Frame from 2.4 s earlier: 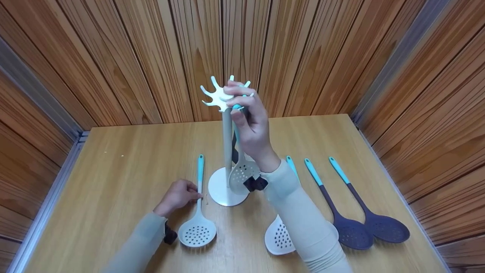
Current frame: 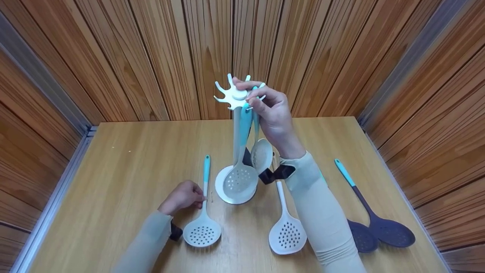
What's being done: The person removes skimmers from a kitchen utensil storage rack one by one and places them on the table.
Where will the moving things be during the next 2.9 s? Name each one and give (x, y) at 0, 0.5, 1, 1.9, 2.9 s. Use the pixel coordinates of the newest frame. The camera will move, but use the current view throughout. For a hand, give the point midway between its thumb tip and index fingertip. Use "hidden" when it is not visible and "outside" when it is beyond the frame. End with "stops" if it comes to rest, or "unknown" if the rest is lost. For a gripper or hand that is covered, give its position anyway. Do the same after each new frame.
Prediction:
pale skimmer with turquoise handle: (241, 155) (241, 155) (241, 155) (241, 155) (242, 166)
left hand: (209, 197) (208, 197) (209, 195) (238, 163) (249, 169)

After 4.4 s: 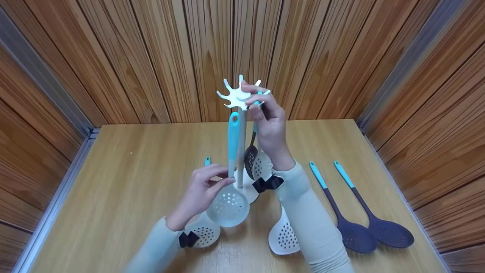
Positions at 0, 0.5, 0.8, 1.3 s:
pale skimmer with turquoise handle: (231, 174) (210, 176) (199, 178) (184, 184)
left hand: (239, 177) (218, 179) (206, 180) (192, 186)

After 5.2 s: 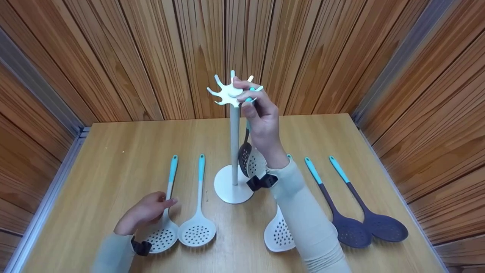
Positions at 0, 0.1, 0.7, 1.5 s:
right hand: (243, 103) (243, 103) (244, 102) (258, 81)

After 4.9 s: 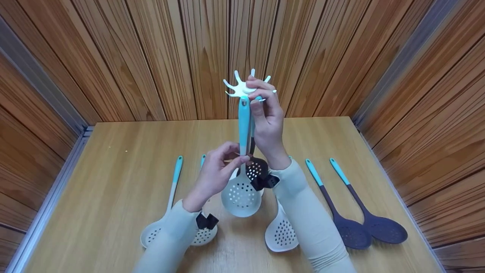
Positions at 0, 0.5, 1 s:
pale skimmer with turquoise handle: (243, 160) (238, 156) (225, 158)
left hand: (251, 155) (247, 152) (233, 155)

